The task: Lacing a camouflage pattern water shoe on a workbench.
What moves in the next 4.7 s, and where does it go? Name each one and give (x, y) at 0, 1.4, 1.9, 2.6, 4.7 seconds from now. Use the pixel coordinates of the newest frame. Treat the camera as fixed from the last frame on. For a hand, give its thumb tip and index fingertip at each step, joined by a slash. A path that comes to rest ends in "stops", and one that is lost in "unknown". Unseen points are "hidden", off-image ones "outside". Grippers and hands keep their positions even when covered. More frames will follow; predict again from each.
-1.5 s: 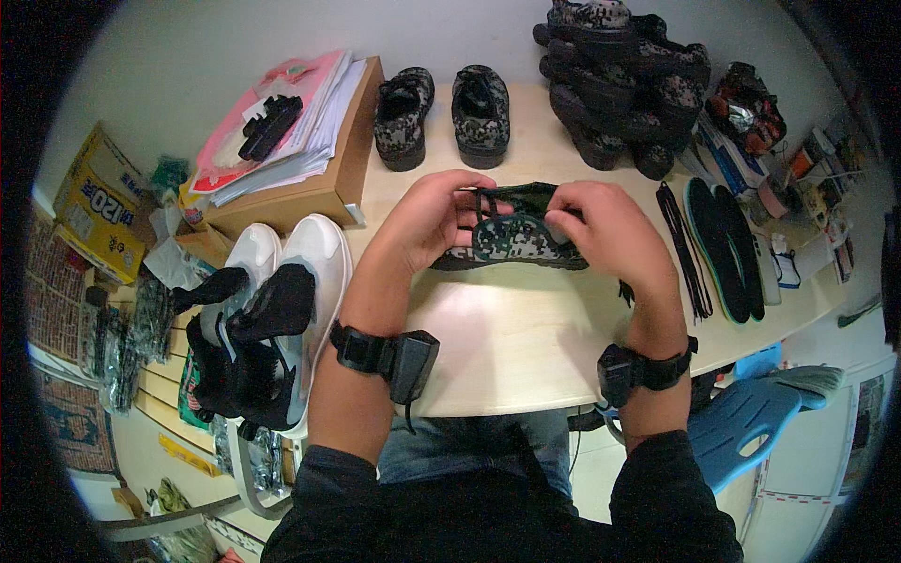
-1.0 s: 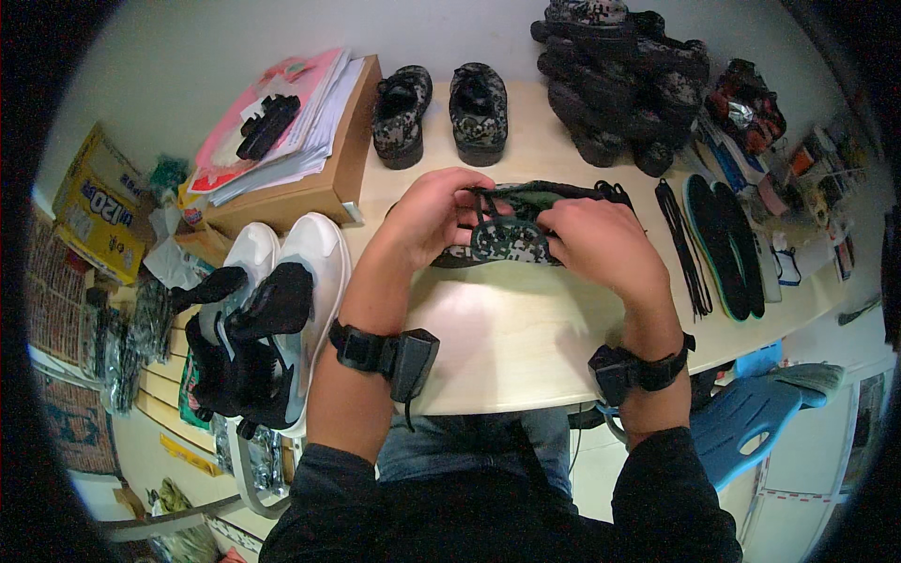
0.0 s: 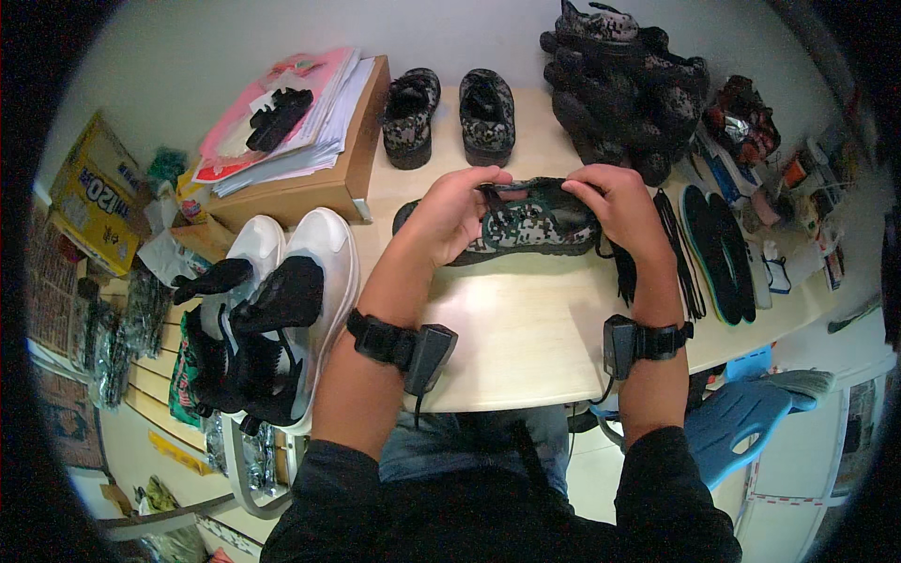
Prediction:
black shoelace: (496, 198) (528, 219) (525, 202) (525, 204) (513, 215)
left hand: (496, 169)/(511, 182) (510, 179)/(525, 185) (513, 184)/(524, 186) (498, 184)/(504, 188) (493, 180)/(498, 189)
right hand: (569, 187)/(571, 183) (590, 154)/(580, 142) (540, 78)/(526, 72) (555, 150)/(553, 145) (504, 185)/(494, 176)

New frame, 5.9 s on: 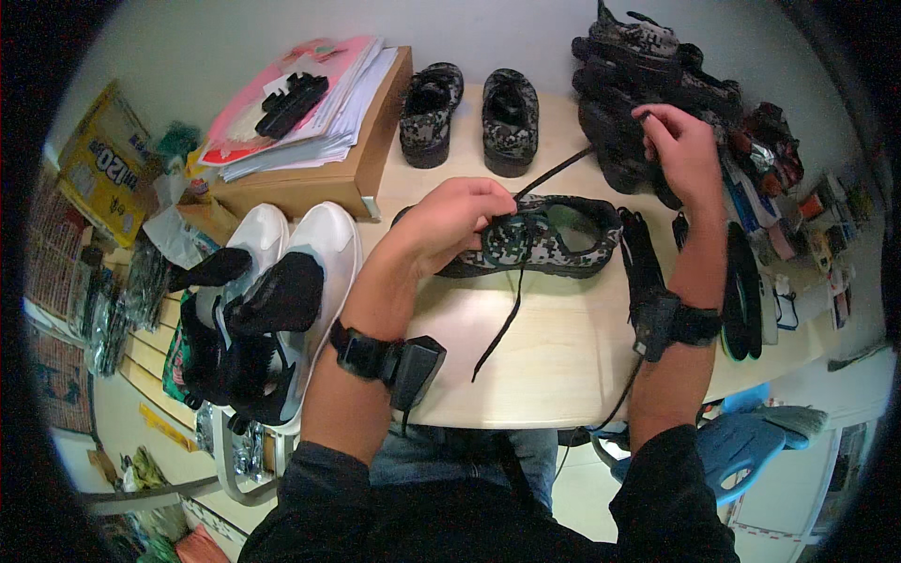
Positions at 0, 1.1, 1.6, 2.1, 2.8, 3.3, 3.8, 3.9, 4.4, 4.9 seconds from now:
left hand: (507, 203)/(507, 208) (510, 194)/(506, 203) (506, 192)/(510, 190) (502, 191)/(509, 180) (513, 209)/(523, 196) (512, 212)/(522, 193) (503, 172)/(521, 181) (500, 169)/(521, 180) (487, 151)/(529, 187) (477, 150)/(509, 182)
right hand: (647, 119)/(636, 114) (592, 107)/(582, 107) (521, 179)/(513, 174) (512, 186)/(511, 179) (539, 189)/(550, 201) (516, 197)/(524, 195) (516, 201)/(530, 202) (520, 192)/(529, 198) (728, 107)/(726, 135) (523, 204)/(542, 205)

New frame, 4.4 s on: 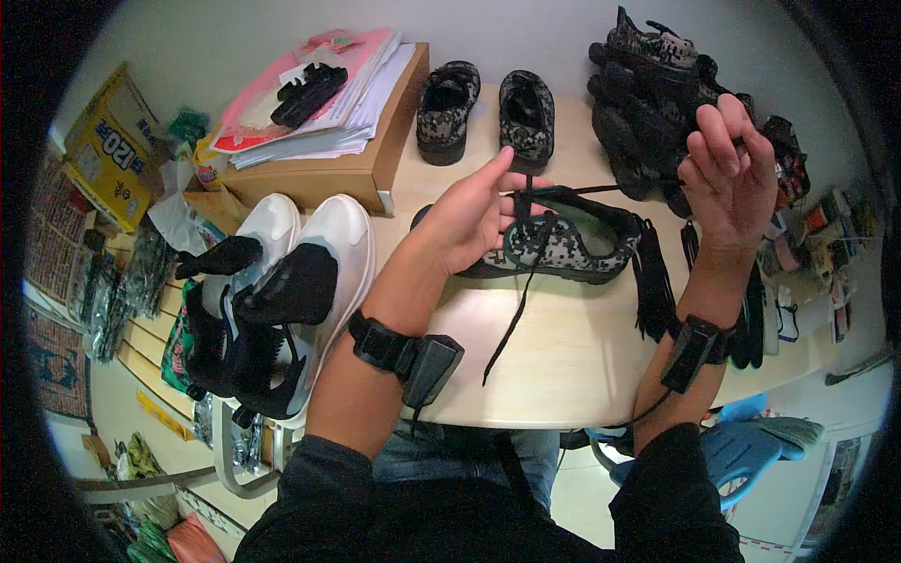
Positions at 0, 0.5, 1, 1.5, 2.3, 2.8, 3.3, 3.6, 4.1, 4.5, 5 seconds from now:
camouflage shoe: (529, 238) (524, 241) (523, 242) (525, 236) (523, 228) (511, 233) (525, 226) (526, 228) (529, 225) (530, 226) (537, 232)
black shoelace: (538, 220) (529, 221) (523, 222) (526, 219) (518, 211) (506, 227) (566, 185) (569, 193) (575, 195) (584, 195) (581, 200)
left hand: (507, 150)/(546, 188) (496, 149)/(526, 183) (500, 148)/(523, 188) (490, 131)/(535, 175) (486, 141)/(529, 173) (483, 145)/(522, 172) (516, 194)/(530, 186) (516, 173)/(537, 182) (504, 164)/(527, 176) (513, 170)/(527, 179) (536, 196)/(552, 193)
right hand: (747, 122)/(742, 148) (539, 206)/(558, 207) (537, 212)/(545, 212) (568, 199)/(574, 206) (589, 176)/(589, 181) (529, 214)/(524, 198) (621, 153)/(606, 162) (647, 161)/(628, 167) (669, 166)/(645, 168) (706, 169)/(678, 167) (713, 167)/(683, 139)

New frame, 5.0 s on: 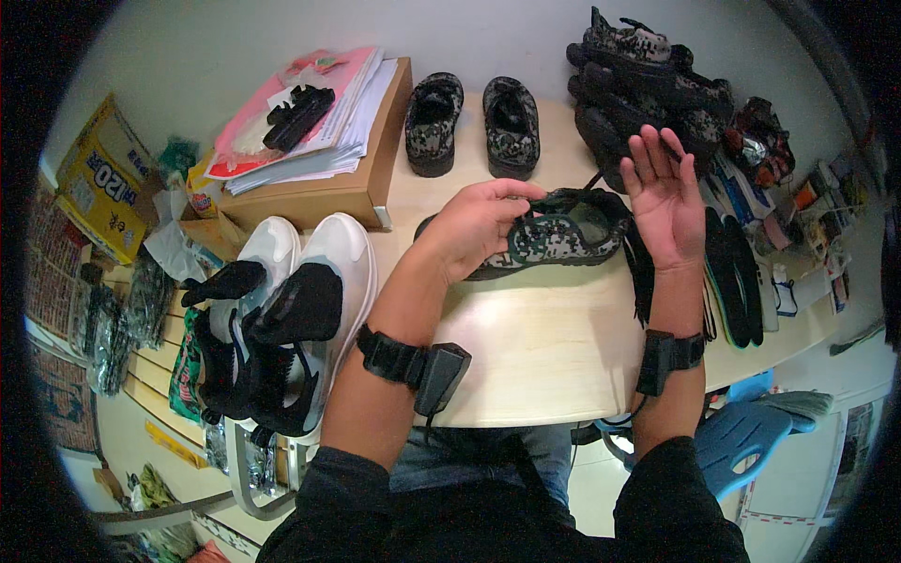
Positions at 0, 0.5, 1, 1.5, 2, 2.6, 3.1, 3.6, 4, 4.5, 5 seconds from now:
black shoelace: (569, 198) (565, 197) (551, 178) (551, 206) (563, 199) (567, 204) (545, 186) (531, 179) (528, 188) (532, 192) (531, 195)
left hand: (525, 199)/(540, 195) (542, 220)/(546, 210) (541, 208)/(538, 205) (544, 210)/(542, 213) (543, 211)/(546, 219) (535, 207)/(538, 213) (535, 201)/(540, 204) (532, 206)/(534, 190) (536, 203)/(531, 188) (546, 216)/(533, 191) (547, 217)/(534, 193)
right hand: (695, 154)/(663, 130) (645, 179)/(587, 147) (632, 165)/(622, 151) (558, 212)/(554, 197) (613, 179)/(615, 172) (648, 196)/(651, 201) (566, 187)/(565, 185) (560, 192)/(561, 191) (550, 202)/(553, 199) (553, 199)/(552, 202) (557, 194)/(556, 200)

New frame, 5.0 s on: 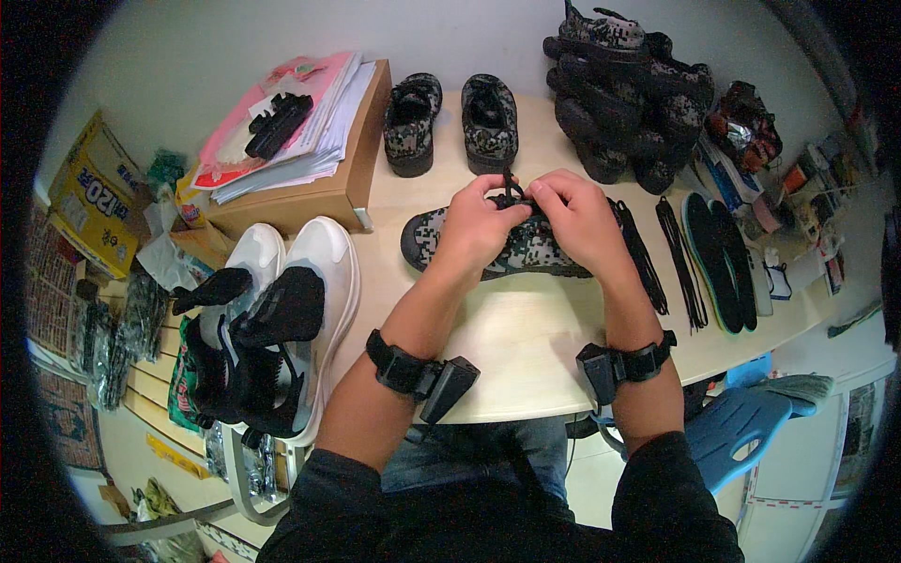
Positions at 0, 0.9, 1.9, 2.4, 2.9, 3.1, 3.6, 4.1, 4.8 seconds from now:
black shoelace: (511, 190) (539, 193) (517, 200) (517, 199) (515, 199) (514, 199) (511, 197) (512, 204) (523, 195)
left hand: (528, 212)/(515, 188) (514, 191)/(527, 189) (503, 194)/(500, 198) (501, 191)/(505, 203) (499, 191)/(498, 199) (496, 190)/(505, 197) (491, 188)/(501, 185) (496, 198)/(507, 197) (507, 189)/(505, 193)
right hand: (536, 188)/(537, 194) (626, 152)/(620, 164) (537, 201)/(546, 201) (536, 201)/(547, 199) (536, 202)/(546, 204) (538, 199)/(546, 198) (535, 198)/(546, 201) (541, 191)/(553, 197) (555, 176)/(563, 181)

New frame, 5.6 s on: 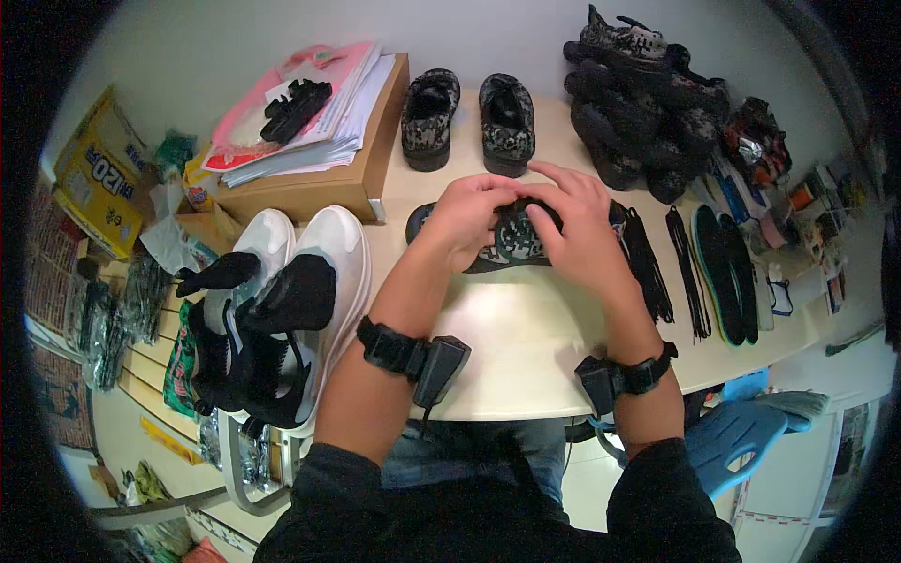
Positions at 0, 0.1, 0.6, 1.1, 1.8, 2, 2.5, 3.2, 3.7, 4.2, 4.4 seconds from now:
black shoelace: (517, 205) (518, 207) (522, 205) (538, 197) (527, 199) (527, 196) (536, 195) (540, 188) (531, 190) (540, 188) (533, 197)
left hand: (515, 191)/(522, 190) (518, 191)/(524, 189) (519, 192)/(526, 189) (522, 192)/(524, 189) (516, 179)/(525, 193) (512, 174)/(523, 189) (527, 187)/(529, 188) (504, 173)/(508, 175) (507, 173)/(513, 175) (512, 175)/(520, 176) (517, 179)/(526, 174)
right hand: (537, 209)/(533, 191) (542, 211)/(538, 196) (546, 208)/(542, 196) (567, 198)/(563, 194) (537, 206)/(545, 203) (541, 202)/(548, 201) (544, 199)/(553, 202) (674, 155)/(652, 141) (571, 211)/(568, 198) (583, 192)/(587, 191) (566, 217)/(571, 217)

